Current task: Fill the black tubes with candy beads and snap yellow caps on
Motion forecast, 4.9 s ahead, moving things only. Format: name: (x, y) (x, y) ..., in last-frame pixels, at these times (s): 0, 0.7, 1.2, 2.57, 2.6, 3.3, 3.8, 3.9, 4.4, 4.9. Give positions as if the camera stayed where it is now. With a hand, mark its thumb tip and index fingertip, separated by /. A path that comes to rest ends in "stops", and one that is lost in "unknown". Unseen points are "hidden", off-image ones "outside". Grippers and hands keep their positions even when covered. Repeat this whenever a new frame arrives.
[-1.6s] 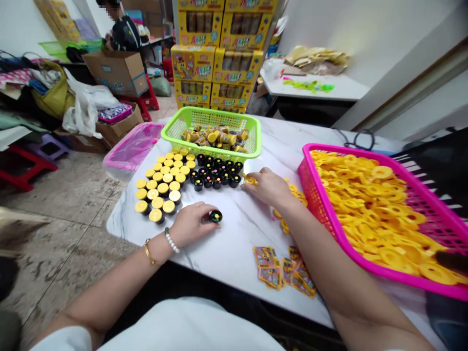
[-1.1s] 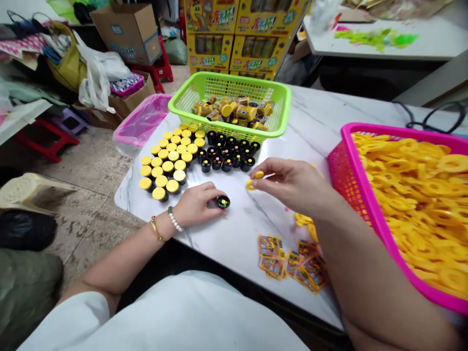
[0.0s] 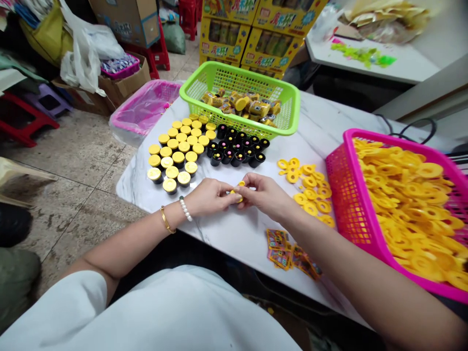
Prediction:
black tube: (229, 195) (229, 197) (231, 194) (203, 177) stops
yellow cap: (237, 195) (234, 196) (236, 195) (204, 173) stops
black tube: hidden hidden hidden (252, 175) (248, 179) (232, 197) (231, 199) stops
yellow cap: hidden hidden hidden hidden hidden (274, 182) (266, 199) (263, 201) (250, 209) (256, 208)
left hand: (241, 195)/(240, 202) (234, 204)/(240, 202) (235, 203)/(238, 197) (229, 204)/(232, 182) (229, 204)/(231, 181) (228, 205)/(232, 196) stops
right hand: (228, 189)/(243, 189) (232, 194)/(241, 192) (232, 194)/(240, 196) (245, 181)/(246, 172) (243, 186)/(243, 176) (264, 186)/(263, 182) (260, 199)/(256, 192) (250, 203)/(251, 198) (250, 208)/(245, 210) (256, 209)/(253, 205)

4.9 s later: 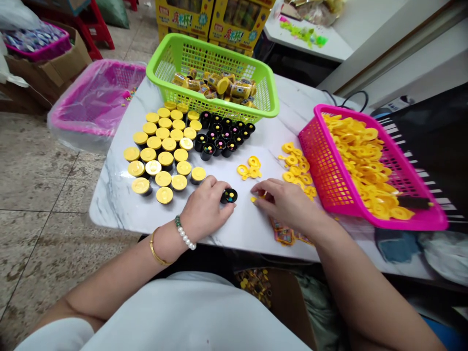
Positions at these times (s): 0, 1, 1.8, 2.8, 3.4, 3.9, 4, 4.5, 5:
black tube: (229, 196) (231, 200) (233, 203) (234, 206) (231, 206) (235, 209) (235, 206) (230, 208) (231, 210)
yellow cap: (255, 198) (237, 207) (237, 202) (237, 204) (238, 209) (239, 208) (239, 205) (237, 210) (236, 208)
left hand: (230, 203)/(231, 192) (234, 206)/(231, 205) (237, 199)/(236, 202) (238, 201)/(233, 214) (236, 218)/(241, 213) (243, 206)/(238, 214) (240, 205)/(239, 214) (241, 220)/(239, 209) (236, 218)/(233, 213)
right hand: (256, 199)/(251, 196) (237, 203)/(245, 199) (230, 194)/(239, 193) (239, 191)/(242, 198) (236, 196)/(242, 201) (236, 196)/(241, 199) (236, 195)/(241, 197) (241, 193)/(244, 202) (239, 203)/(240, 212)

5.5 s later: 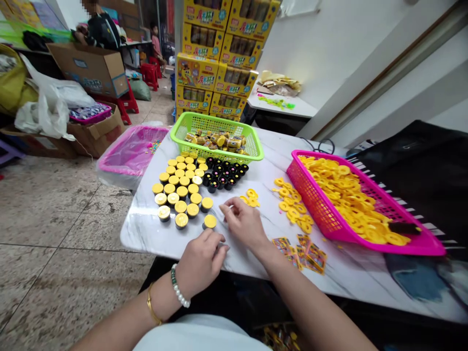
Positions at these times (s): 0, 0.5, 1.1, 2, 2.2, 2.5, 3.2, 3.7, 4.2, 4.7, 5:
black tube: (208, 225) (205, 219) (199, 212) stops
yellow cap: (210, 221) (205, 215) (200, 209) stops
black tube: hidden (212, 186) (226, 201) (225, 233) (224, 233) (227, 235) (223, 236) (225, 238) (224, 237) (215, 230) (212, 222)
yellow cap: hidden hidden hidden (239, 213) (245, 215) (239, 231) (226, 235) (228, 235) (227, 235) (217, 227) (213, 219)
yellow cap: (244, 200) hidden hidden (238, 209) (220, 209) stops
left hand: (224, 244)/(227, 245) (224, 237)/(219, 222) (222, 244)/(217, 222) (231, 241)/(227, 230) (230, 242)/(226, 230) (229, 243)/(229, 234) (226, 241)/(228, 236) (229, 233)/(230, 231) (231, 243)/(232, 236) (228, 263)/(228, 267) (228, 241)/(231, 232)
right hand: (219, 202)/(222, 208) (212, 188)/(213, 185) (228, 205)/(228, 198) (245, 213)/(243, 215) (249, 210)/(250, 214) (242, 233)/(238, 227) (227, 230)/(231, 233) (228, 228)/(233, 229) (229, 229)/(231, 226) (216, 224)/(219, 227) (244, 197)/(245, 197)

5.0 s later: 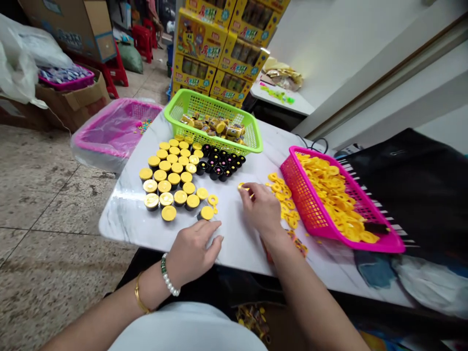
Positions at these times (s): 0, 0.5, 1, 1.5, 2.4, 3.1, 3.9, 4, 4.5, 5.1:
black tube: (205, 215) (205, 214) (201, 209) (201, 209) (201, 209) (201, 209) (201, 209) (201, 209) (198, 212) (192, 213)
yellow cap: (207, 213) (207, 211) (203, 206) (203, 206) (203, 206) (203, 206) (203, 206) (203, 206) (200, 209) (194, 210)
black tube: hidden (231, 175) (218, 229) (220, 230) (217, 229) (224, 236) (220, 236) (221, 230) (221, 216) (203, 199)
yellow cap: (213, 200) (213, 200) (213, 200) (225, 204) (224, 231) (226, 230) (223, 234) (224, 228) (227, 212) (205, 196)
left hand: (219, 235)/(224, 226) (222, 238)/(223, 226) (220, 236)/(220, 219) (224, 239)/(220, 225) (223, 230)/(224, 235) (224, 226)/(227, 244) (225, 241)/(225, 236) (226, 239)/(224, 233) (215, 239)/(214, 215) (226, 256)/(223, 226)
right hand: (240, 190)/(240, 190) (229, 176)/(228, 177) (231, 235)/(227, 240) (222, 210)/(222, 204) (223, 235)/(215, 226) (219, 223)/(222, 223) (219, 232)/(227, 226) (217, 231)/(226, 225) (219, 214)/(226, 211) (219, 176)/(218, 173)

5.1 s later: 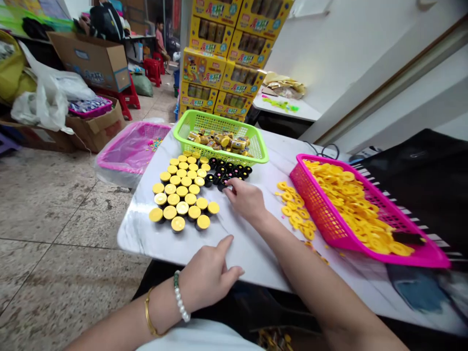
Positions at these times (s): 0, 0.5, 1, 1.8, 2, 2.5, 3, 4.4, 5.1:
black tube: (227, 186) (235, 238) (234, 242) (235, 244) (235, 246) (234, 247) (234, 246) (235, 249) (238, 252)
yellow cap: (252, 200) (252, 200) (260, 202) (242, 246) (238, 244) (238, 246) (241, 246) stops
left hand: (239, 270)/(233, 239) (235, 252)/(238, 232) (235, 252)/(234, 239) (236, 251)/(236, 241) (237, 251)/(237, 246) (245, 258)/(242, 246) (240, 255)/(240, 246) (244, 259)/(243, 256) (244, 256)/(241, 243)
right hand: (227, 189)/(225, 186) (246, 244)/(245, 248) (263, 204)/(259, 203) (242, 242)/(239, 238) (237, 242)/(240, 238) (238, 242)/(241, 238) (242, 241)/(244, 239) (239, 246)/(244, 243) (250, 240)/(249, 236)

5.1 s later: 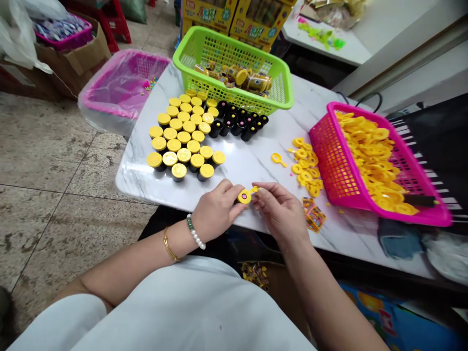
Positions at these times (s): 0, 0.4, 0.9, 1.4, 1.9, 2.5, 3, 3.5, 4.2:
black tube: (241, 199) (242, 196) (233, 197) (232, 194) (212, 180) stops
yellow cap: (244, 196) (246, 194) (238, 195) (237, 191) (214, 177) stops
black tube: hidden hidden hidden hidden hidden (243, 183) (240, 191) stops
yellow cap: (276, 158) (276, 158) (276, 158) (276, 158) (276, 158) (276, 158) (265, 168) (245, 223) (244, 194)
left hand: (246, 202)/(245, 191) (246, 203)/(243, 197) (235, 202)/(235, 184) (239, 217)/(241, 212) (241, 207)/(247, 197) (240, 201)/(239, 169) (238, 199)/(239, 187) (236, 200)/(240, 192) (238, 200)/(241, 200)
right hand: (256, 187)/(255, 185) (240, 193)/(244, 189) (238, 189)/(237, 187) (233, 182)/(235, 188) (259, 130)/(262, 133) (242, 189)/(242, 183) (260, 178)/(261, 165) (246, 222)/(239, 219) (241, 187)/(245, 188)

